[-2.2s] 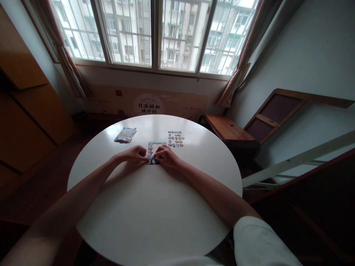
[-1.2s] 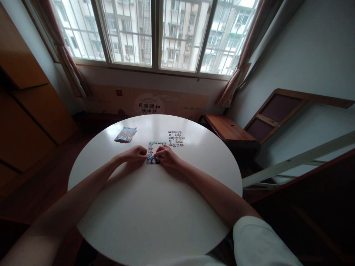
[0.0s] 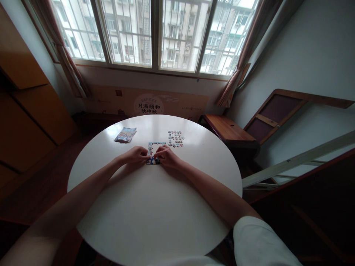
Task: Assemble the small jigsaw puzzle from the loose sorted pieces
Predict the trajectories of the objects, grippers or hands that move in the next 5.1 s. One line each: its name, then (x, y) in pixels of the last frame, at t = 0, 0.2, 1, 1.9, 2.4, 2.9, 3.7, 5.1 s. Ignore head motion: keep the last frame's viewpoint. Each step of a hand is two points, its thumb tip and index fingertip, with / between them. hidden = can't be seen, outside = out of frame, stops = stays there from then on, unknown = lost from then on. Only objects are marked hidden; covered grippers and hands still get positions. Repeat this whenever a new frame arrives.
small dark multicolored jigsaw piece: (169, 132) (169, 132) (169, 132) (169, 132) (169, 132) hidden hidden (158, 138)
right hand: (158, 157)/(153, 159) (158, 156)/(153, 159) (153, 158)/(156, 160) (160, 157)/(152, 159) (159, 157)/(151, 158) (165, 136)/(161, 131) (161, 135)/(162, 136) (158, 139)/(157, 139)

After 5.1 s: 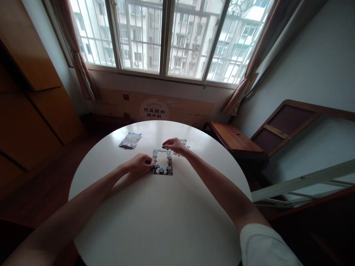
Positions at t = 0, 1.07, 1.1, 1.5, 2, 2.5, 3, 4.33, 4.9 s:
small dark multicolored jigsaw piece: (164, 147) (166, 160) (166, 160) (166, 166) (166, 167) (166, 167) (169, 163) (167, 167) (167, 167)
right hand: (163, 147)/(162, 146) (167, 158)/(166, 156) (167, 159)/(166, 157) (166, 163)/(164, 162) (167, 165)/(164, 164) (167, 165)/(164, 166) (169, 162)/(167, 163) (167, 165)/(167, 166) (167, 167)/(167, 167)

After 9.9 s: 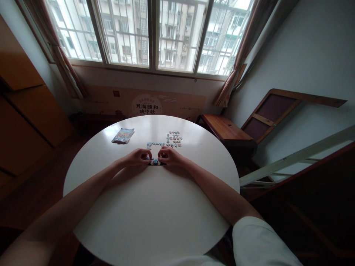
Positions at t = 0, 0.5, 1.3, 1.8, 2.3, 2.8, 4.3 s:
small blue patterned jigsaw piece: (168, 135) (168, 135) (168, 135) (168, 135) (168, 135) (168, 135) (159, 139)
right hand: (159, 159)/(159, 159) (159, 159)/(159, 159) (159, 159)/(159, 159) (159, 159)/(159, 159) (159, 159)/(159, 159) (169, 137)/(168, 136) (159, 139)/(161, 139)

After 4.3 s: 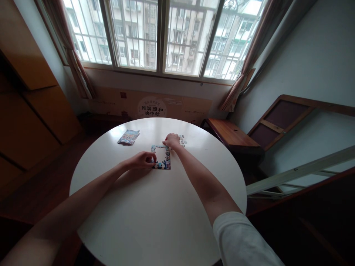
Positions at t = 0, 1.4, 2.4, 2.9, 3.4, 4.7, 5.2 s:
small blue patterned jigsaw piece: (164, 143) (159, 161) stops
right hand: (163, 143)/(166, 142) (160, 161)/(158, 159) stops

